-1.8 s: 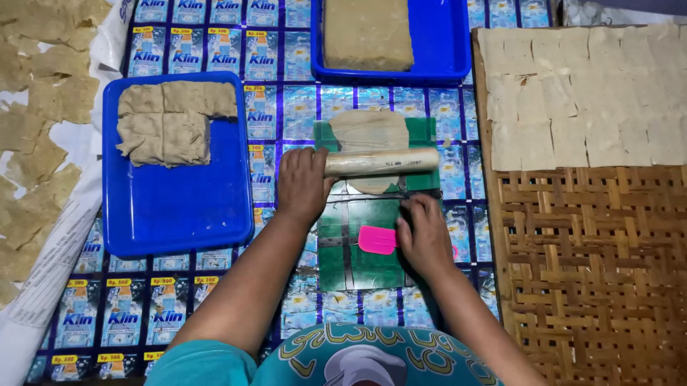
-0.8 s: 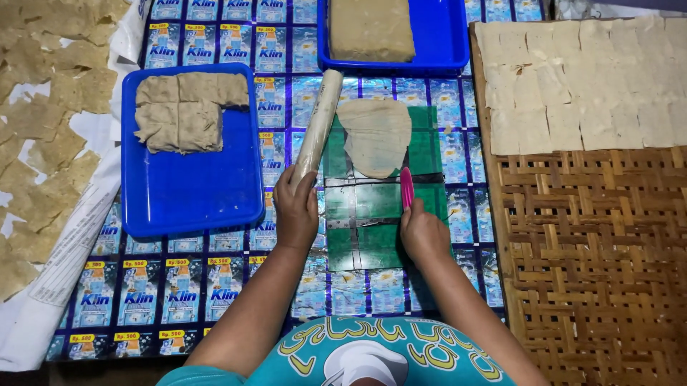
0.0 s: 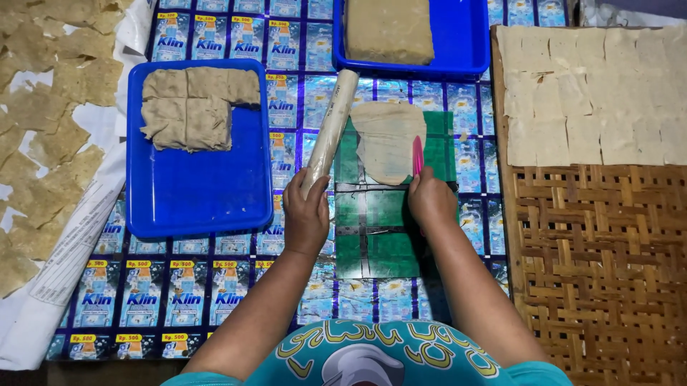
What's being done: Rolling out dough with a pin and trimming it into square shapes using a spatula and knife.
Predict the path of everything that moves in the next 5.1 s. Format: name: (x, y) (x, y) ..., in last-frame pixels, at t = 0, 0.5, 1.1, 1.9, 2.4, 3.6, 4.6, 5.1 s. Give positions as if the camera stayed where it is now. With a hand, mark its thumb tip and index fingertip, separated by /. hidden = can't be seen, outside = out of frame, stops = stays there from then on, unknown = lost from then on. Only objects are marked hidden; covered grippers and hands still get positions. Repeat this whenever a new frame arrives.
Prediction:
pink plastic spatula: (419, 167) (420, 137) (372, 200) (371, 164) (373, 134) (455, 119) (421, 117) (427, 123)
right hand: (416, 177)/(422, 182) (417, 147)/(421, 152) (371, 214)/(377, 216) (369, 177)/(376, 182) (372, 146)/(379, 149) (450, 123)/(452, 125) (416, 121)/(419, 121) (420, 127)/(425, 128)

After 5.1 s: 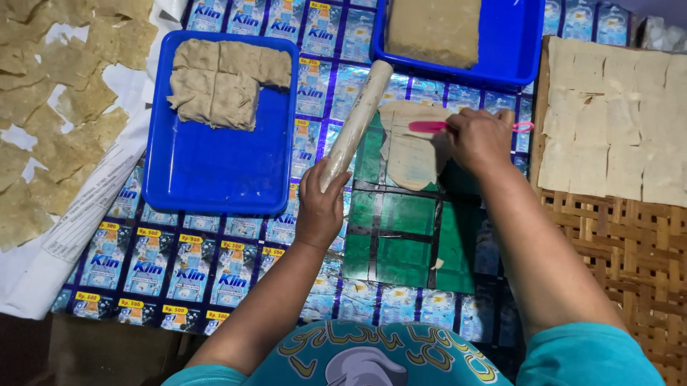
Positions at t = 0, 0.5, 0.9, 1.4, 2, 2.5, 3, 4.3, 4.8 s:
cream pipe rolling pin: (354, 127) (353, 126) (353, 126) (352, 125) (351, 128) (350, 128) (350, 131) (344, 130) (348, 139)
pink plastic spatula: (457, 128) (481, 158) (478, 158) (451, 154) (475, 179) (476, 173) (485, 164) (419, 235) (469, 186)
rolled dough sheet: (414, 144) (414, 144) (414, 144) (414, 144) (414, 144) (414, 144) (412, 141) (408, 118) (408, 118)
left hand: (340, 186)/(351, 173) (340, 185)/(351, 172) (340, 184)/(352, 173) (338, 185)/(349, 173) (338, 188)/(349, 175) (336, 191)/(348, 178) (338, 195)/(351, 182) (328, 195)/(341, 179) (419, 194)/(417, 146)
right hand: (448, 131)/(454, 133) (475, 160)/(478, 163) (470, 162)/(473, 165) (442, 158)/(445, 160) (472, 182)/(467, 161) (468, 174)/(459, 162) (489, 164)/(486, 171) (420, 241)/(409, 223) (474, 185)/(460, 188)

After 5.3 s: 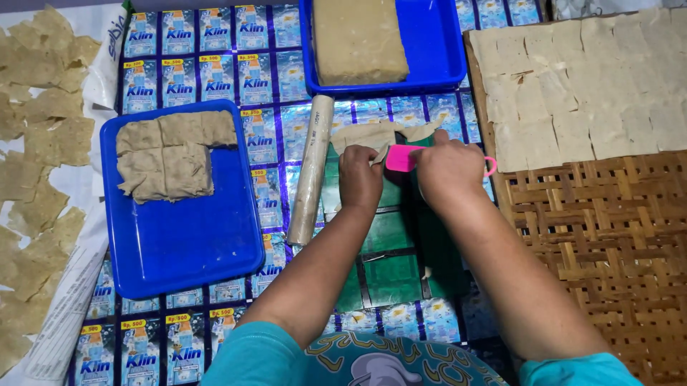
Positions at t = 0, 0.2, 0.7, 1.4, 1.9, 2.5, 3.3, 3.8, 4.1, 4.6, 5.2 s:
pink plastic spatula: (428, 161) (430, 183) (434, 190) (434, 190) (434, 190) (434, 190) (434, 190) (431, 188) (429, 184) (458, 164) (443, 201)
thin cut dough square: (371, 152) (360, 149) (372, 169) (476, 255) (556, 174) (529, 191) (527, 198) stops
left hand: (378, 169)/(376, 159) (362, 156)/(359, 151) (364, 162)/(362, 160) (460, 237)/(463, 242) (449, 277)/(451, 257) (455, 279)/(460, 259) (454, 280)/(458, 261) (416, 259)/(423, 243) (362, 248)/(346, 223) stops
right hand: (428, 159)/(425, 164) (434, 184)/(421, 180) (417, 177)/(398, 182) (505, 253)/(504, 247) (581, 184)/(590, 172) (548, 208)/(558, 195) (553, 219)/(566, 207) (454, 209)/(451, 191) (446, 208)/(445, 192) (461, 176)/(448, 174) (467, 222)/(444, 201)

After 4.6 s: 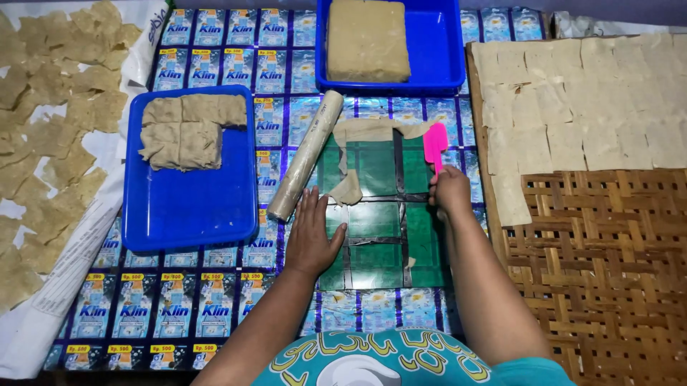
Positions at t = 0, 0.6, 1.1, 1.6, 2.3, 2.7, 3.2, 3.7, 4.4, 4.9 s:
cream pipe rolling pin: (306, 155) (306, 155) (306, 155) (306, 155) (306, 155) (306, 155) (306, 155) (281, 140) (321, 206) (321, 202)
pink plastic spatula: (438, 158) (414, 181) (386, 175) (338, 166) (368, 148) (381, 144) (402, 159) (373, 151) (339, 229) (339, 229)
rolled dough sheet: (367, 131) (367, 131) (358, 135) (355, 134) (358, 126) (360, 127) (357, 128) (349, 126) (349, 126) (335, 126)
left hand: (345, 224)/(327, 197) (343, 225)/(325, 198) (340, 224)/(318, 194) (336, 225)/(314, 191) (337, 155)/(332, 130) (367, 140)/(354, 113) (353, 139)/(343, 133) (295, 149)/(272, 116) (299, 207)/(315, 186) (305, 206)/(315, 181)
right hand: (442, 171)/(432, 169) (437, 205)/(419, 186) (402, 194)/(389, 176) (353, 196)/(340, 169) (373, 172)/(373, 146) (392, 182)/(381, 148) (417, 167)/(415, 164) (374, 150)/(382, 160) (368, 116)/(364, 98) (346, 137)/(343, 126)

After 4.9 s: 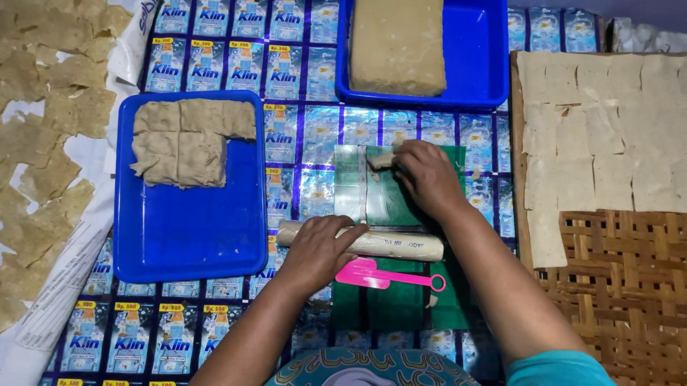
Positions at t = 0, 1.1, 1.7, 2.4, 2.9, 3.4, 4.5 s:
cream pipe rolling pin: (361, 240) (403, 168) (396, 178) (394, 195) (392, 221) (388, 195) (386, 208)
rolled dough sheet: (385, 160) (395, 193) stops
left hand: (350, 259)/(363, 230) (390, 181)/(375, 154) (361, 156)/(355, 159) (362, 187)/(356, 166) (358, 229)/(357, 201) (363, 172)/(353, 147) (350, 222)/(345, 193)
right hand: (397, 174)/(395, 162) (435, 145)/(449, 154) (431, 159)/(437, 160) (427, 185)/(437, 158) (422, 230)/(443, 199) (419, 175)/(425, 148) (415, 219)/(436, 189)

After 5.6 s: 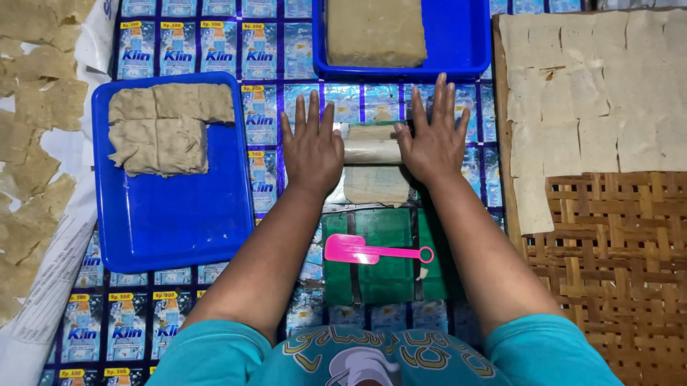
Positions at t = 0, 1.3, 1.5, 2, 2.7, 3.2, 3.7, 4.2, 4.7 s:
cream pipe rolling pin: (372, 151) (321, 162) (313, 172) stops
pink plastic spatula: (374, 251) (379, 273) (395, 257) (472, 153) (472, 141) (451, 142) (421, 141) (424, 145) (468, 181)
left hand: (337, 132)/(331, 104) (325, 221)/(300, 198) (314, 221)/(293, 196) (318, 232)/(304, 203) stops
right hand: (396, 123)/(415, 89) (374, 276)/(364, 261) (394, 261)/(391, 247) (461, 153)/(466, 152) (457, 141)/(459, 144) (432, 142)/(438, 145) (402, 141)/(408, 145) (407, 147)/(411, 147) (453, 176)/(457, 184)

